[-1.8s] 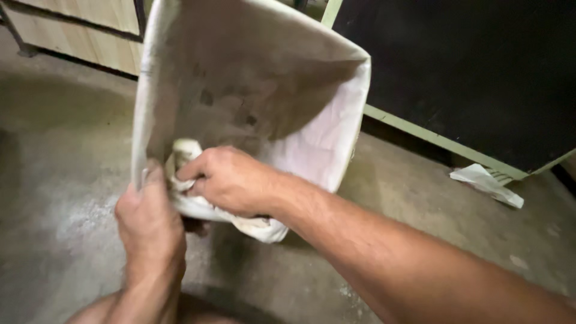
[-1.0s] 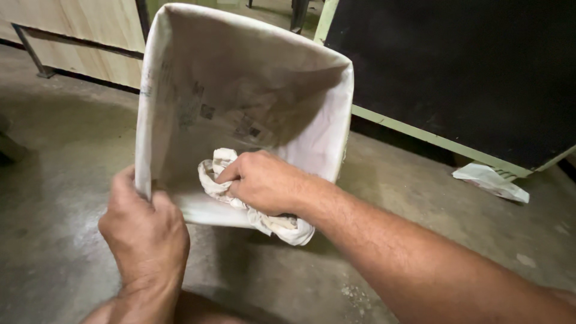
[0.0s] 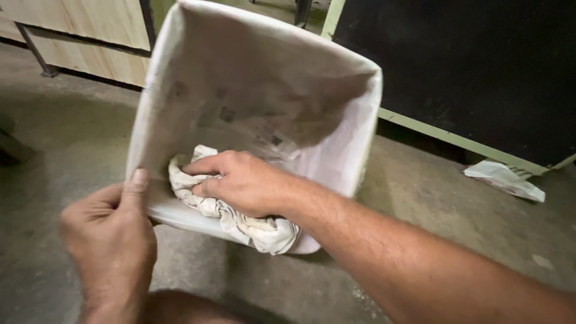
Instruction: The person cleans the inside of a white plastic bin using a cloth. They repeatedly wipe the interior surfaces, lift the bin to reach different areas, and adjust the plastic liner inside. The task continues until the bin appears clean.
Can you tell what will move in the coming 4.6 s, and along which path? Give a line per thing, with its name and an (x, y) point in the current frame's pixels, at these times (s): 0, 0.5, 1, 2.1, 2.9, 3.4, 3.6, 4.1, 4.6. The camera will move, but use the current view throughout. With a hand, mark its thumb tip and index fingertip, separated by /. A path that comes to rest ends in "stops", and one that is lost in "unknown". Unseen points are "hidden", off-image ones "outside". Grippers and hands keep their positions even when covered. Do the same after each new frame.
white plastic bin with liner: (256, 126) (267, 132) (265, 131) (271, 105) (262, 116) (266, 114) stops
stained white cloth: (229, 207) (229, 210) (227, 216) (229, 106) (237, 60) (242, 56) (243, 56) (249, 56) (242, 49)
left hand: (138, 171)/(147, 185) (139, 175)/(153, 187) (139, 165)/(155, 167) (191, 81)/(192, 104) (191, 82)/(209, 60) (179, 94)/(180, 62) (179, 95)/(180, 66) (192, 90)/(187, 75) (192, 54)/(197, 95)
right hand: (194, 192)/(186, 170) (195, 199)/(185, 178) (182, 210)/(191, 187) (218, 155)/(222, 121) (227, 61)/(228, 68) (233, 57)/(242, 71) (234, 61)/(249, 76) (236, 61)/(247, 73) (231, 59)/(246, 76)

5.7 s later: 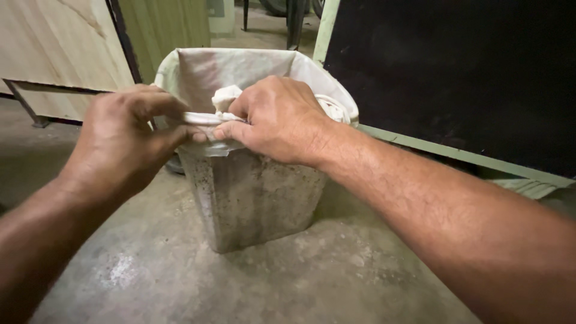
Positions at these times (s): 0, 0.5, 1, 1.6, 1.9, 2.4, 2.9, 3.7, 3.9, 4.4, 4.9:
white plastic bin with liner: (256, 151) (262, 150) (257, 160) (261, 155) (256, 156) (261, 157) (263, 158) (265, 159) (257, 155) (255, 151) (257, 144)
stained white cloth: (234, 103) (231, 100) (225, 113) (225, 109) (220, 96) (225, 107) (229, 106) (223, 104) (224, 106) (287, 104) (299, 319)
left hand: (187, 135)/(185, 129) (199, 141)/(181, 115) (169, 118)/(184, 145) (177, 126)/(187, 134) (169, 124)/(176, 140) (184, 103)/(174, 118) (175, 123)/(169, 104) (222, 147)/(228, 130) (222, 143)/(221, 128) (228, 147)/(218, 137) (237, 156)/(224, 129)
right hand: (217, 132)/(240, 129) (223, 154)/(236, 121) (218, 153)/(228, 136) (210, 149)/(234, 138) (206, 121)/(249, 135) (218, 112)/(232, 126) (224, 113)/(245, 127) (225, 138)/(242, 119) (245, 140)/(250, 127) (320, 125)/(319, 112) (290, 249)/(289, 232)

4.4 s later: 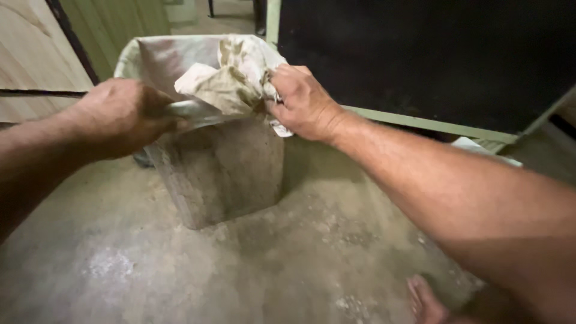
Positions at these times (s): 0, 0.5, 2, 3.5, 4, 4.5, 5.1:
white plastic bin with liner: (212, 131) (212, 124) (208, 116) (207, 121) (206, 124) (208, 128) (209, 128)
stained white cloth: (236, 83) (270, 279) stops
left hand: (181, 128)/(174, 121) (192, 136)/(178, 112) (164, 116)/(178, 106) (154, 126)/(169, 114) (142, 111)/(154, 111) (132, 112)/(127, 113) (169, 130)/(153, 116)
right hand: (267, 100)/(264, 87) (249, 215)/(250, 202) (209, 126)/(189, 100) (216, 123)/(191, 101) (220, 125)/(191, 102) (212, 127)/(189, 102) (190, 124)/(197, 108)

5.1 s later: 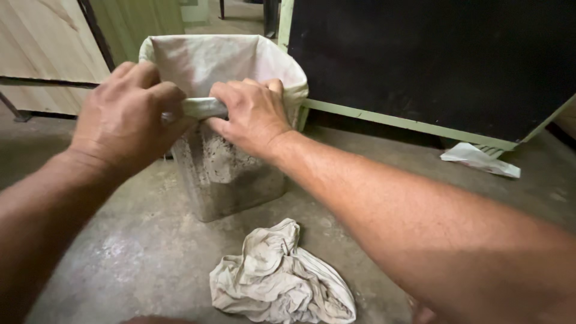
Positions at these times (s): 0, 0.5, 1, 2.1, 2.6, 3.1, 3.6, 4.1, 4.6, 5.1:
white plastic bin with liner: (227, 124) (227, 122) (234, 116) (236, 111) (232, 110) (230, 106) (224, 96) (230, 108) (234, 117) (244, 113)
stained white cloth: (279, 277) (279, 277) (279, 277) (278, 277) (281, 267) (305, 135) (276, 116) (238, 187) (286, 96) (304, 144)
left hand: (188, 125)/(173, 110) (209, 108)/(187, 109) (204, 93)/(187, 92) (234, 108)/(218, 89) (233, 106)/(224, 106) (267, 102)/(246, 106) (258, 101)/(231, 109) (248, 102)/(243, 100) (254, 114)/(246, 105) (266, 163)/(241, 142)
right hand: (209, 120)/(216, 104) (220, 112)/(215, 83) (230, 110)/(224, 101) (257, 305)/(250, 263) (238, 276)/(236, 256) (330, 107)/(341, 93) (281, 101)/(286, 84) (246, 158)/(244, 128) (296, 52)/(295, 35) (298, 128)/(294, 112)

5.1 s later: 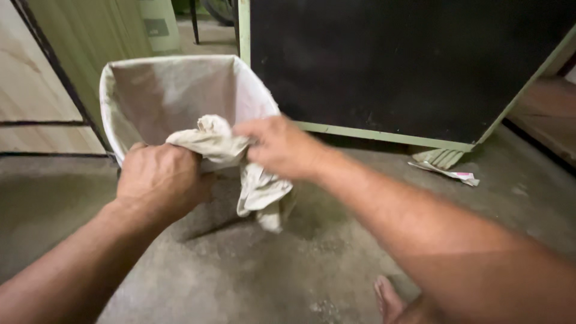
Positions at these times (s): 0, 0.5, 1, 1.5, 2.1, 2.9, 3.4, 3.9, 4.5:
white plastic bin with liner: (193, 140) (198, 139) (199, 139) (194, 141) (227, 149) (220, 150) (197, 147) (173, 137) (242, 148)
stained white cloth: (243, 162) (186, 194) (198, 182) (226, 116) (170, 199) (187, 197) (186, 201) (170, 187) (201, 176)
left hand: (218, 182)/(194, 166) (207, 177)/(215, 154) (137, 148)/(135, 138) (131, 171)/(135, 165) (145, 192)/(164, 191) (139, 200)/(157, 202) (150, 210)/(163, 217) (159, 218)/(171, 220) (188, 209)/(200, 195)
right hand: (243, 148)/(239, 134) (190, 137)/(179, 141) (210, 155)/(196, 140) (263, 70)/(245, 63) (144, 167)/(149, 177) (180, 191)/(187, 193) (168, 182)/(165, 185) (186, 197)/(187, 196) (218, 184)/(221, 192)

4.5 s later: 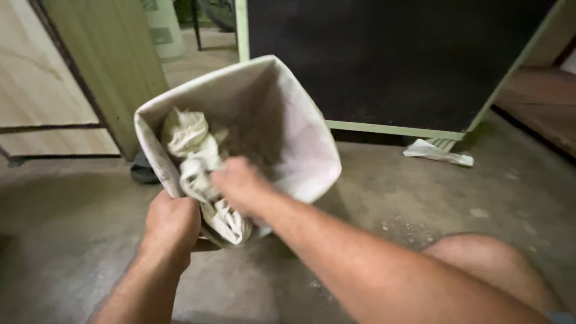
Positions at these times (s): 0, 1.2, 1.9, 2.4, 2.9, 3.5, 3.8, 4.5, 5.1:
white plastic bin with liner: (239, 144) (250, 148) (258, 147) (260, 144) (258, 143) (242, 130) (263, 129) (258, 137) (255, 143)
stained white cloth: (203, 171) (270, 141) (234, 127) (241, 124) (273, 106) (209, 148) (232, 105) (253, 169) (272, 111)
left hand: (192, 200)/(203, 187) (242, 82)/(234, 71) (252, 78)/(239, 74) (248, 79)/(226, 85) (249, 79)/(230, 86) (238, 70)/(222, 71) (234, 56)/(235, 59) (234, 71)/(223, 77) (238, 70)/(229, 72)
right hand: (219, 178)/(221, 185) (299, 137)/(287, 139) (261, 98)/(250, 97) (264, 100)/(255, 99) (272, 94)/(265, 94) (219, 147)/(212, 141) (221, 94)/(214, 98) (252, 198)/(264, 194) (293, 114)/(288, 101)

